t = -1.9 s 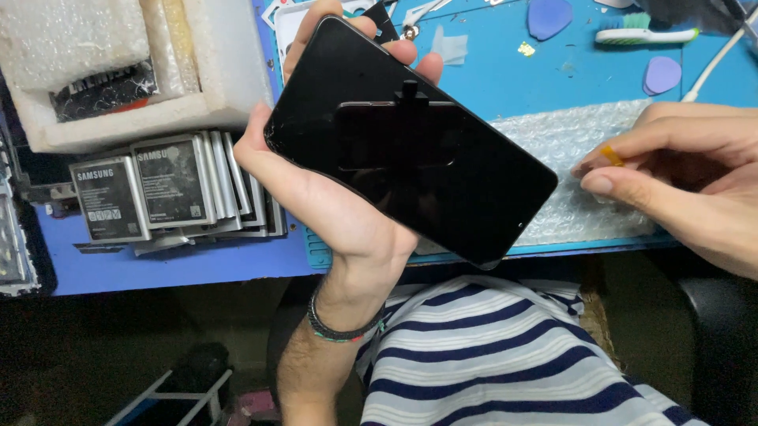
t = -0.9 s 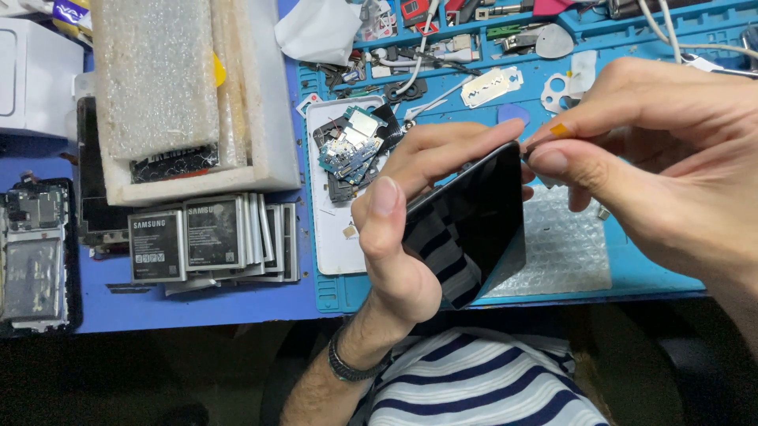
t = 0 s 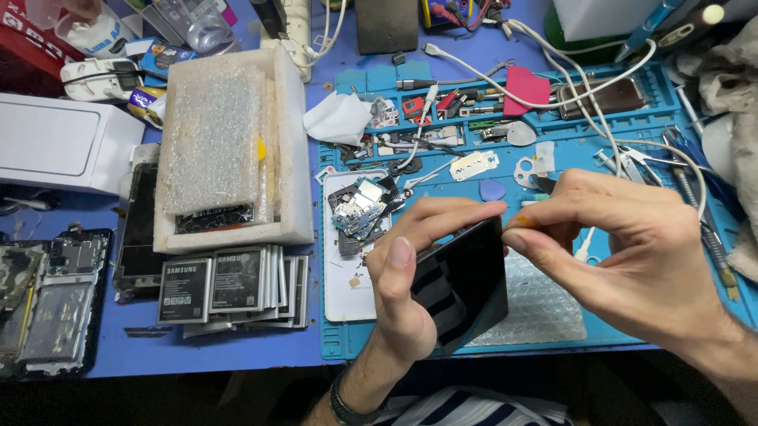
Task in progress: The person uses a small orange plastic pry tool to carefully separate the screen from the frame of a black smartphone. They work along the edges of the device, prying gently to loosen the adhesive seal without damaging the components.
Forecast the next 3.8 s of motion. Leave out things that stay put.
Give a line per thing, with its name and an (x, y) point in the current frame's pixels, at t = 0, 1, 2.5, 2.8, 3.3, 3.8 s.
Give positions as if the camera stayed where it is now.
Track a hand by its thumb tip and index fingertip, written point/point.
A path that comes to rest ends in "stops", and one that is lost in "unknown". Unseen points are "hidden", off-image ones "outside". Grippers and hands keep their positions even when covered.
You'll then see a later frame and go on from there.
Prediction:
black smartphone: (459, 284) (460, 274) (497, 269) (493, 273) (484, 282) (395, 291)
small orange pry tool: (519, 222) (519, 251) hidden (521, 310) (517, 312) (525, 299)
left hand: (399, 241)/(494, 213) (395, 243)/(489, 214) (423, 253)/(500, 219) (418, 251)/(493, 218) (414, 259)/(480, 226) (322, 278)/(345, 226)
right hand: (507, 232)/(516, 233) (506, 252)/(518, 257) (519, 301)/(525, 302) (520, 309)/(524, 308) stops

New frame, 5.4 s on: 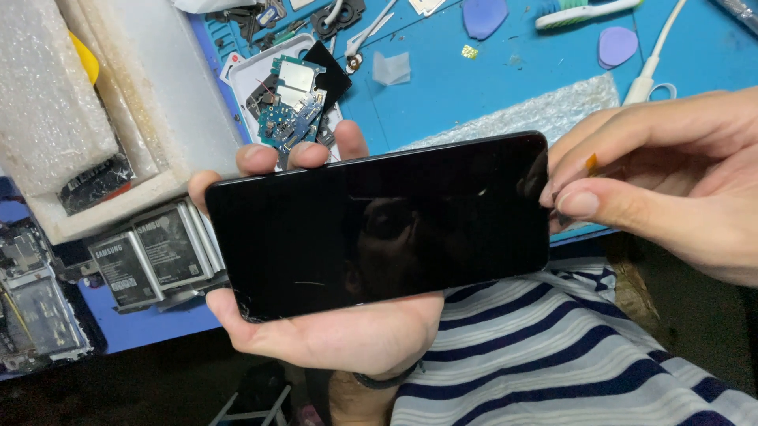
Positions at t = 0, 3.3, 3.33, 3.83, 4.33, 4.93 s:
black smartphone: (379, 226) (403, 225) (399, 224) (362, 269) (358, 275) (356, 264)
small orange pry tool: (583, 169) (526, 143) (524, 143) (516, 145) (517, 146) (520, 151)
left hand: (225, 278)/(228, 162) (268, 324)/(313, 269) (250, 328)/(312, 268) (240, 340)/(321, 267) (234, 351)/(311, 266) (229, 334)/(300, 257)
right hand: (554, 196)/(553, 192) (513, 143)/(515, 129) (513, 143)/(515, 129) (517, 143)/(520, 145) stops

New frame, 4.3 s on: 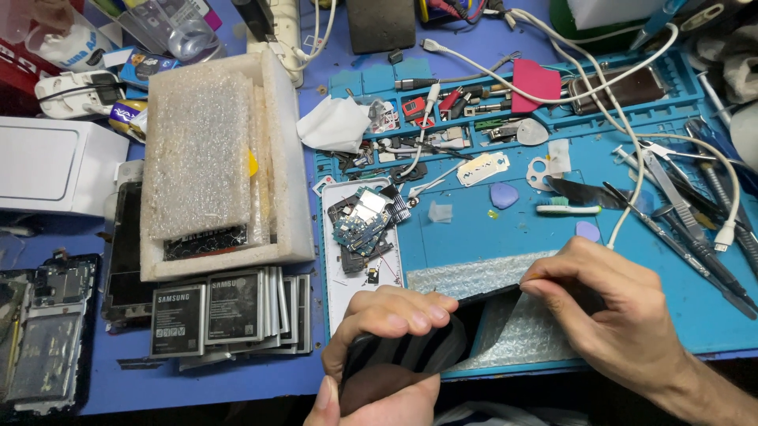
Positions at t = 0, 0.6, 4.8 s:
black smartphone: (436, 346) (436, 337) (435, 310)
left hand: (329, 390)/(402, 333) (329, 374)/(398, 324) (346, 350)/(388, 301)

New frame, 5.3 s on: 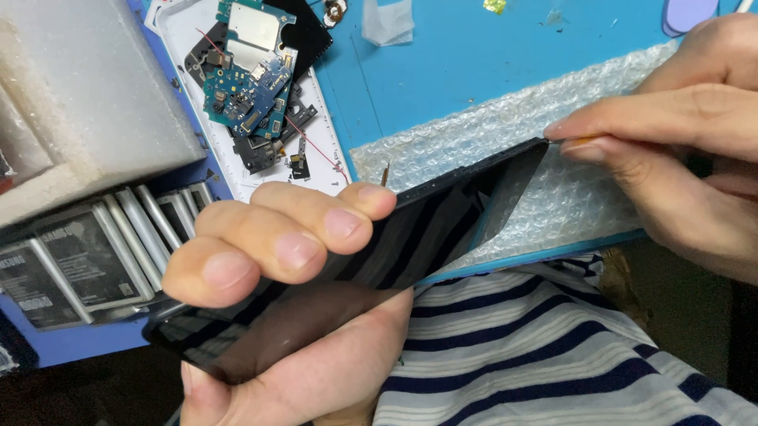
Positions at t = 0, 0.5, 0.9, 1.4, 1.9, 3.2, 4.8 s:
black smartphone: (370, 254) (365, 256) (360, 261) (363, 265) (362, 264) (375, 270) (384, 270)
small orange pry tool: hidden (584, 142) (578, 142) (569, 140) (564, 146) (598, 149) (604, 162)
left hand: (192, 377)/(239, 283) (186, 380)/(245, 285) (182, 378)/(248, 292) (182, 383)/(253, 296) (187, 379)/(255, 291) (187, 387)/(275, 307) (187, 403)/(305, 328)

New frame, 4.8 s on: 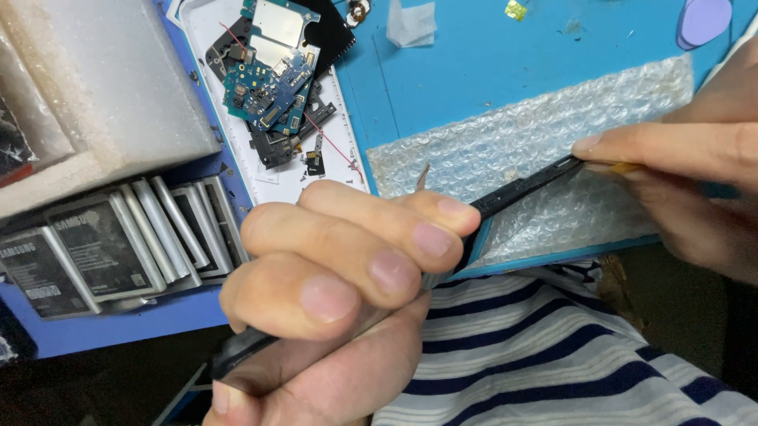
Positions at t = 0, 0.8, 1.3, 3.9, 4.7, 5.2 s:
black smartphone: (415, 260) (419, 280) (379, 251) (384, 263) (395, 265) (402, 271)
small orange pry tool: (614, 167) (632, 167) (597, 132) hidden (626, 132) (601, 146)
left hand: (217, 386)/(345, 312) (224, 396)/(364, 337) (235, 363)/(264, 275) (238, 373)/(284, 290) (238, 377)/(289, 307) (238, 381)/(291, 309)
right hand: (648, 184)/(599, 139) (653, 172)/(602, 140) (592, 141)/(595, 132) unknown

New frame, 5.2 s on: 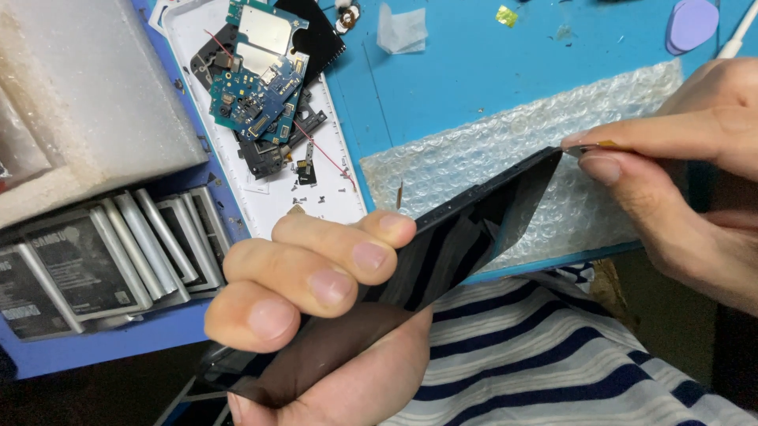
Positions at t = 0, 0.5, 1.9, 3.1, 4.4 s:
black smartphone: (397, 278) (417, 291) (407, 287) (396, 287) (432, 292)
left hand: (228, 397)/(283, 321) (293, 415)/(307, 355) (239, 417)/(296, 334) (232, 410)/(310, 321) outside/(332, 376)
right hand: (598, 155)/(574, 137) (590, 159)/(564, 145) (570, 137)/(571, 138) (579, 178)/(555, 140) (598, 153)/(591, 139)

